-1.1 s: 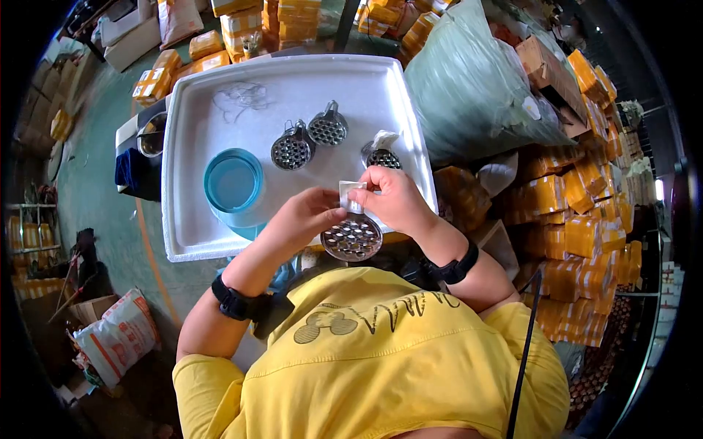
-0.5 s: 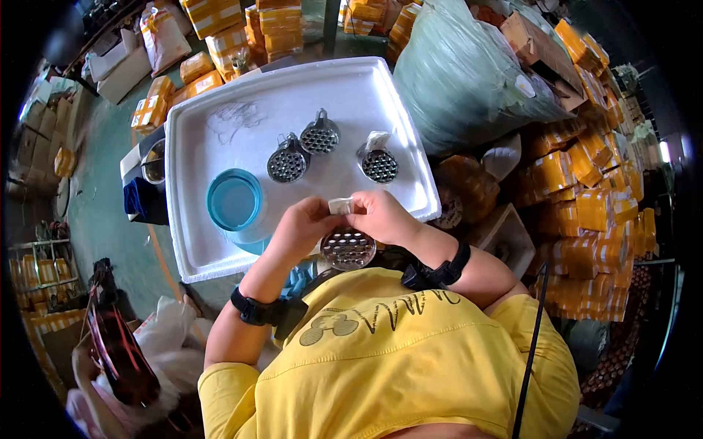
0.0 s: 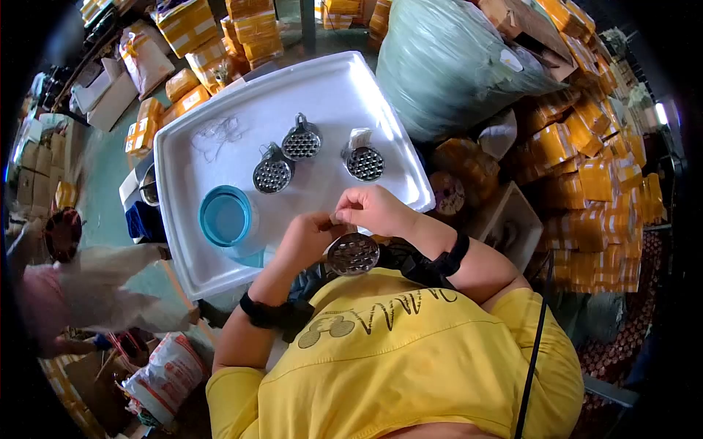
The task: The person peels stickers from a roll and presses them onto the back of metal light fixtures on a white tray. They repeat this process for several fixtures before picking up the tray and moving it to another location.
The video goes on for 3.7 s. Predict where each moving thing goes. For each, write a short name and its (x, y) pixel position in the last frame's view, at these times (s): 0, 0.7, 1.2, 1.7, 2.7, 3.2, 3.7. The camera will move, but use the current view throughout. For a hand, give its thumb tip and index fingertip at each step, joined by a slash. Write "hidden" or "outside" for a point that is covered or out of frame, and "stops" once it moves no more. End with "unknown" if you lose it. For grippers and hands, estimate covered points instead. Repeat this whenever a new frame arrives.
round perforated metal fixture: (353, 254) (369, 159) (363, 169) stops
sticker roll with blue backing strip: (249, 257) (249, 257) (257, 257) (280, 256) (258, 229) (252, 239) (243, 235)
white sticker: hidden hidden hidden hidden (272, 239) (317, 240) (480, 246)
left hand: (344, 226)/(343, 226) (242, 232)/(244, 227) (265, 257)/(258, 257) (262, 233)/(283, 233) (248, 224)/(261, 224) (232, 226)/(242, 219) (253, 235)/(243, 254)
right hand: (340, 215)/(339, 215) (363, 137)/(362, 131) (330, 150)/(326, 141) (281, 242)/(278, 229) (274, 227)/(271, 221) (333, 236)/(334, 231) (479, 260)/(477, 257)

